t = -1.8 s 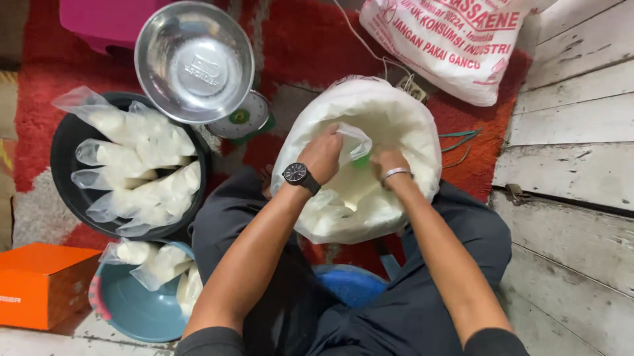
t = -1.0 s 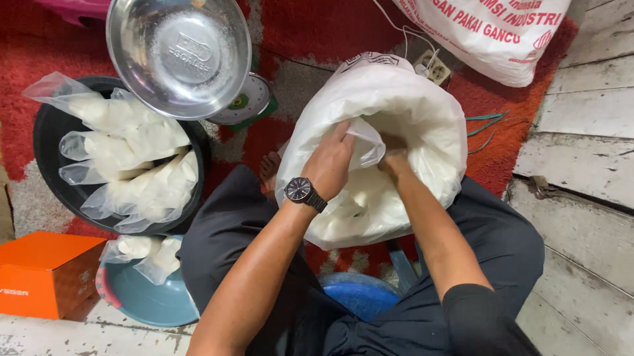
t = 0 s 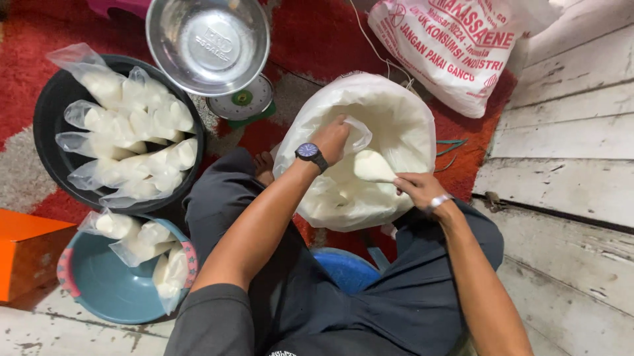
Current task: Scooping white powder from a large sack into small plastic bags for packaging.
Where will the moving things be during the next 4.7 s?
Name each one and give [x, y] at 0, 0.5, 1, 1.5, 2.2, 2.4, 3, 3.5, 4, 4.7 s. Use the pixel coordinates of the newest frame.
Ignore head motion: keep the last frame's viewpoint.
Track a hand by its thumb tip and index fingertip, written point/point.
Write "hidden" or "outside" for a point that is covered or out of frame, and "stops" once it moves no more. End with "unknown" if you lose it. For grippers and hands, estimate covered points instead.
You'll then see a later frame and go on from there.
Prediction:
green plastic scoop: [373, 167] [376, 160] [372, 159] [373, 160] [370, 159] [370, 159] [369, 158] [367, 151] [370, 134] [370, 134]
small clear plastic bag: [356, 137] [359, 138] [358, 140] [360, 143] [359, 146] [359, 146] [358, 146] [352, 150] stops
left hand: [336, 140]/[345, 129] [346, 153]/[353, 142] [347, 151]/[354, 144] [347, 153]/[355, 146] [344, 155]/[354, 148] [345, 155]/[354, 147] [343, 157]/[353, 149] [342, 156]/[347, 144] [340, 157]/[350, 143] [336, 153]/[338, 152]
right hand: [397, 181]/[389, 179] [401, 174]/[395, 176] [392, 173]/[394, 185] [391, 170]/[393, 183] [387, 168]/[387, 175] [386, 168]/[387, 174] [387, 166]/[389, 172] [384, 175]/[391, 167] [355, 149]/[360, 151] [366, 151]/[363, 152]

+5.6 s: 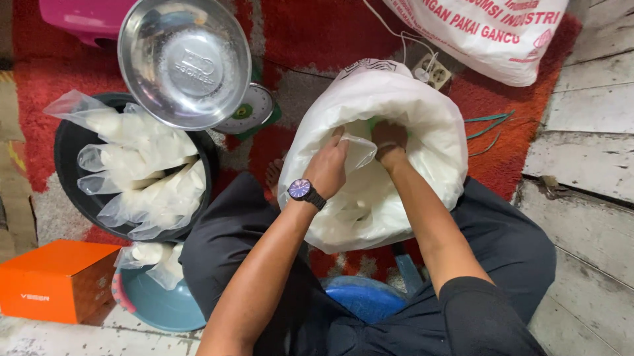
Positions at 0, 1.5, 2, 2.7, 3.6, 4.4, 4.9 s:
green plastic scoop: [373, 123] [381, 174] [379, 176] [379, 174] [375, 171] [379, 149] [383, 157]
left hand: [337, 159]/[344, 145] [351, 165]/[356, 153] [350, 173]/[356, 151] [351, 165]/[360, 150] [353, 165]/[362, 148] [340, 158]/[347, 141] [344, 157]/[349, 139]
right hand: [380, 146]/[379, 147] [406, 188]/[408, 200] [402, 189]/[404, 200] [399, 186]/[404, 188] [394, 185]/[401, 186] [389, 166]/[393, 159] [375, 173]/[376, 156]

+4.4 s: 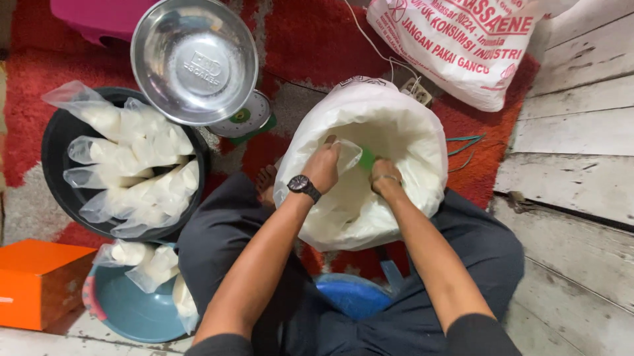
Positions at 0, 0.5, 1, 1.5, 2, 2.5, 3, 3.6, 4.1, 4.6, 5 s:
green plastic scoop: [366, 159] [370, 165] [374, 173] [380, 182] [368, 171] [368, 172] [367, 171] [366, 167] [377, 163] [370, 154] [367, 166]
left hand: [332, 161]/[339, 146] [336, 159]/[341, 143] [336, 162]/[342, 144] [337, 163]/[344, 148] [342, 167]/[348, 154] [339, 170]/[348, 150] [339, 169]/[350, 150] [342, 166]/[352, 150] [335, 174]/[337, 159] [327, 168]/[332, 151] [327, 170]/[332, 156]
right hand: [375, 174]/[378, 169] [361, 182]/[363, 167] [363, 188]/[361, 185] [407, 196]/[399, 196] [389, 181]/[394, 194] [388, 181]/[394, 191] [385, 183]/[391, 186] [386, 186]/[392, 187] [388, 189]/[394, 177] [378, 170]/[383, 170] [367, 184]/[367, 186]

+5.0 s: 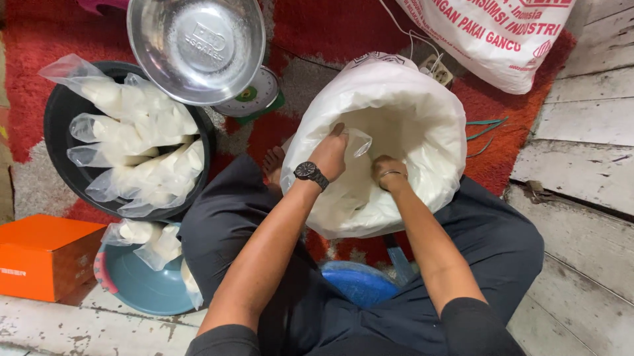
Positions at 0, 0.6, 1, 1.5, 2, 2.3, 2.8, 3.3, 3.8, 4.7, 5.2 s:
green plastic scoop: [379, 151] [374, 171] [389, 168] [374, 160] [373, 160] [370, 159] [368, 159] [367, 156] [412, 140] [382, 162] [370, 171]
right hand: [377, 169]/[378, 171] [391, 178]/[387, 177] [418, 179]/[410, 179] [393, 169]/[399, 180] [392, 169]/[398, 178] [389, 169]/[393, 174] [386, 167]/[391, 171] [385, 162]/[390, 165] [422, 163]/[428, 159] [380, 166]/[379, 164] [383, 175]/[385, 181]

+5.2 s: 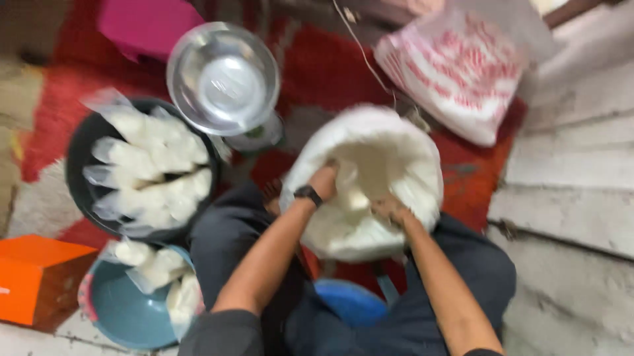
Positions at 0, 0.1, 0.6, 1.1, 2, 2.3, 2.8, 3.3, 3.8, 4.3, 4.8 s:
green plastic scoop: [358, 201] [360, 200] [371, 192] [359, 183] [358, 184] [356, 183] [347, 179] [368, 192] [366, 201] [365, 197] [362, 187]
right hand: [369, 204]/[371, 210] [373, 204]/[376, 212] [393, 203]/[389, 204] [374, 193]/[379, 203] [374, 191]/[377, 196] [368, 192]/[377, 196] [359, 191]/[363, 197] [382, 197]/[385, 200] [370, 204]/[372, 203] [385, 204]/[385, 211] [381, 194]/[385, 205]

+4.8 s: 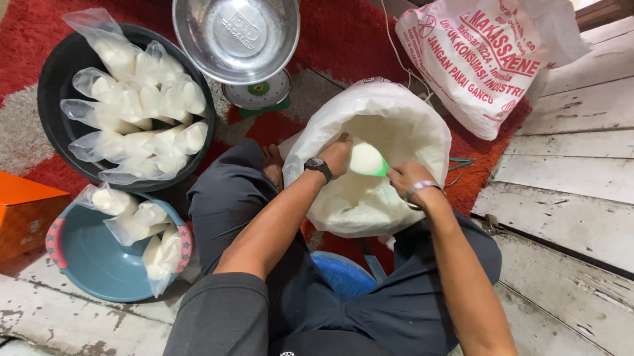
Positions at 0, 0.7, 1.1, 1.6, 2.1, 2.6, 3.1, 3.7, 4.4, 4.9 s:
green plastic scoop: [369, 161] [361, 157] [393, 156] [384, 164] [375, 171] stops
small clear plastic bag: [353, 146] [352, 150] [355, 150] [364, 156] [393, 180] [449, 233] [457, 242] [443, 260] [409, 180] [357, 77]
left hand: [343, 159]/[351, 144] [341, 157]/[349, 143] [340, 162]/[342, 153] [348, 161]/[349, 159] [392, 170]/[393, 166] [449, 216]/[460, 215] [482, 261]/[489, 226] [444, 234]/[438, 202] [366, 193]/[355, 176] [379, 208]/[370, 200]
right hand: [389, 171]/[390, 183] [373, 168]/[377, 174] [401, 173]/[412, 173] [370, 153]/[369, 152] [408, 172]/[408, 169] [418, 244]/[444, 216] [442, 218]/[425, 214] [517, 269]/[493, 244] [446, 174]/[445, 185] [408, 67]/[410, 96]

